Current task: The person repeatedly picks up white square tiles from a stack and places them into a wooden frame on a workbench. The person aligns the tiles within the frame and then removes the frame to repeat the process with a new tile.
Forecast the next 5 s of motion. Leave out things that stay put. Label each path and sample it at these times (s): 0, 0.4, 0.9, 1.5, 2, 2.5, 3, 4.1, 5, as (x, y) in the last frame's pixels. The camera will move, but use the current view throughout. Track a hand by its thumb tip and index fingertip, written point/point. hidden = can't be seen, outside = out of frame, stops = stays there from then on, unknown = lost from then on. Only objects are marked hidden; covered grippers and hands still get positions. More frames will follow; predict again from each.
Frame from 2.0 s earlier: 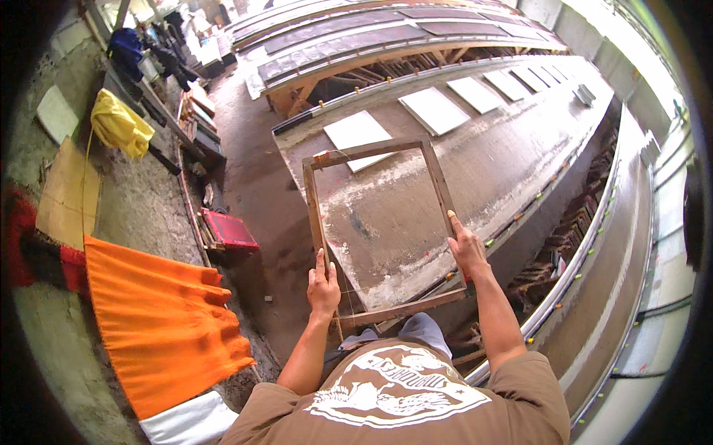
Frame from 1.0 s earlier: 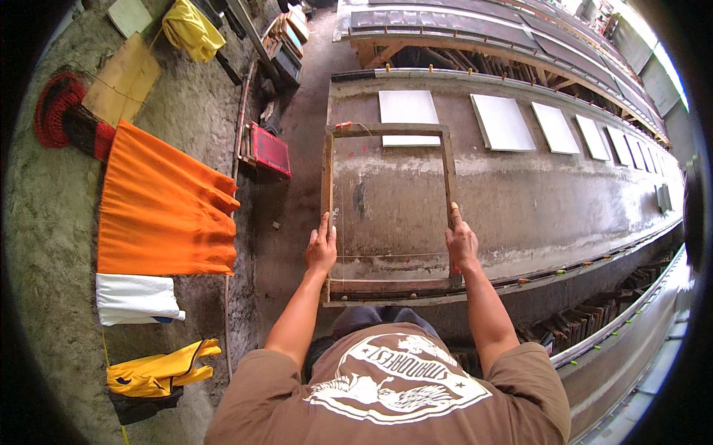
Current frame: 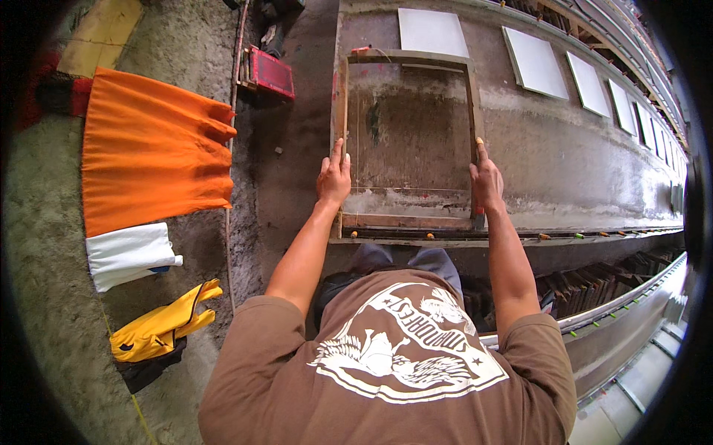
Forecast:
white square tile: (537, 62) (537, 62) (537, 62) (537, 62) (537, 62) (537, 62) (538, 64) (422, 119) (414, 138)
left hand: (348, 157)/(339, 139) (355, 160)/(346, 142) (358, 164)/(347, 141) (362, 170)/(346, 144) (373, 165)/(350, 139) (478, 189)/(464, 156) (475, 190)/(460, 159) (379, 125)/(381, 126) (378, 157)/(369, 138)
right hand: (472, 167)/(481, 141) (480, 167)/(488, 143) (477, 168)/(485, 148) (473, 154)/(486, 132) (479, 151)/(496, 138) (512, 97)/(511, 104) (516, 85)/(514, 89) (466, 92)/(473, 93) (447, 125)/(458, 115)

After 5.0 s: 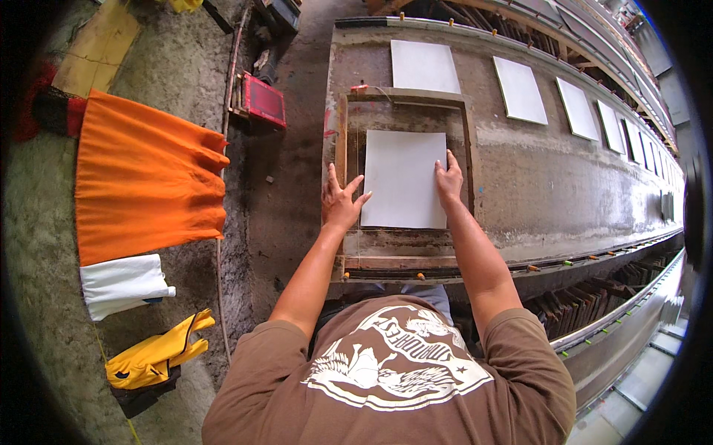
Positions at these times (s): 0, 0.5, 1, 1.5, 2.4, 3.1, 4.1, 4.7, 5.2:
white square tile: (405, 179) (402, 181) (402, 181) (404, 181) (442, 139) (407, 179) (402, 183) stops
left hand: (369, 195)/(361, 175) (369, 197)/(362, 179) (369, 198)/(359, 180) (369, 194)/(358, 176) (361, 132)/(364, 130) (363, 193)/(354, 177) (353, 190)/(349, 168) (359, 194)/(351, 170) (360, 196)/(351, 170)
right hand: (437, 161)/(449, 150) (436, 163)/(447, 152) (432, 163)/(446, 152) (442, 160)/(444, 156) (458, 158)/(496, 152) (434, 166)/(448, 152) (432, 173)/(449, 158) stops

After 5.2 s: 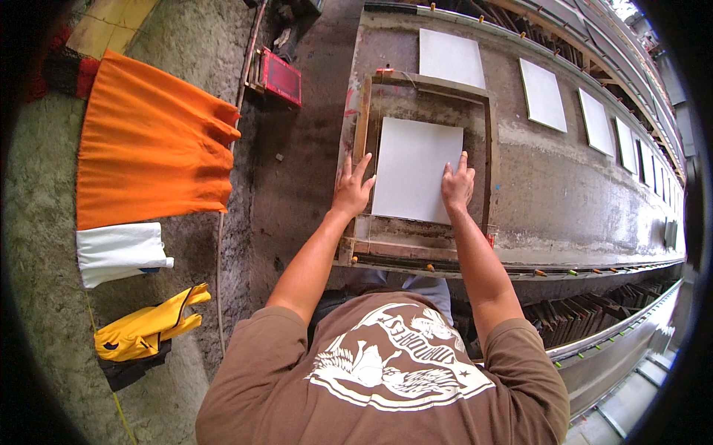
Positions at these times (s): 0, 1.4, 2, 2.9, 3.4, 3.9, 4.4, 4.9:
left hand: (374, 179)/(368, 153) (378, 189)/(375, 169) (403, 175)/(403, 153) (412, 180)/(409, 152) (412, 180)/(409, 152) (414, 181)/(403, 150) stops
right hand: (448, 165)/(466, 153) (417, 175)/(440, 150) (413, 175)/(437, 150) (430, 145)/(448, 126) (416, 185)/(434, 159) (406, 138)/(417, 118) (429, 117)/(430, 124) (434, 180)/(442, 169)

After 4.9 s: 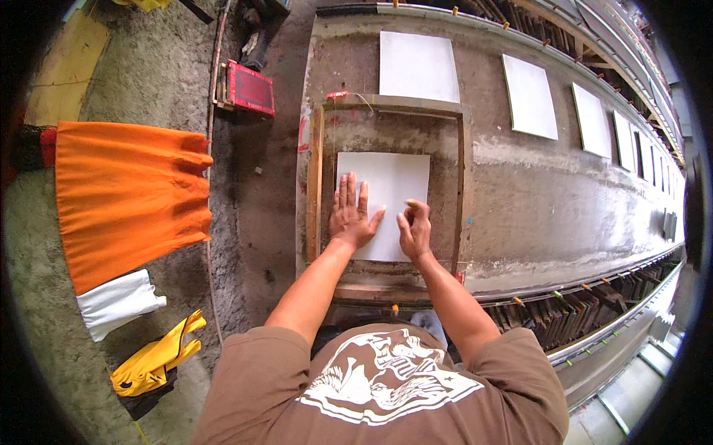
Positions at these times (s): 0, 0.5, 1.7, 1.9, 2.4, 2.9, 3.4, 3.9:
wooden frame: (389, 195) (389, 195) (389, 195) (389, 195) (389, 196) (387, 198) (408, 195) (483, 182)
left hand: (381, 211)/(363, 181) (380, 209)/(363, 180) (379, 205)/(363, 177) (376, 204)/(362, 177) (323, 219)/(302, 207) (318, 218)/(302, 204) (329, 213)/(310, 196) (410, 207)/(382, 189)
right hand: (400, 212)/(408, 200) (414, 193)/(426, 183) (434, 179)/(444, 172) (464, 204)/(477, 195) (454, 232)/(473, 214) (457, 236)/(477, 217) (481, 235)/(499, 216) (537, 213)/(549, 194)

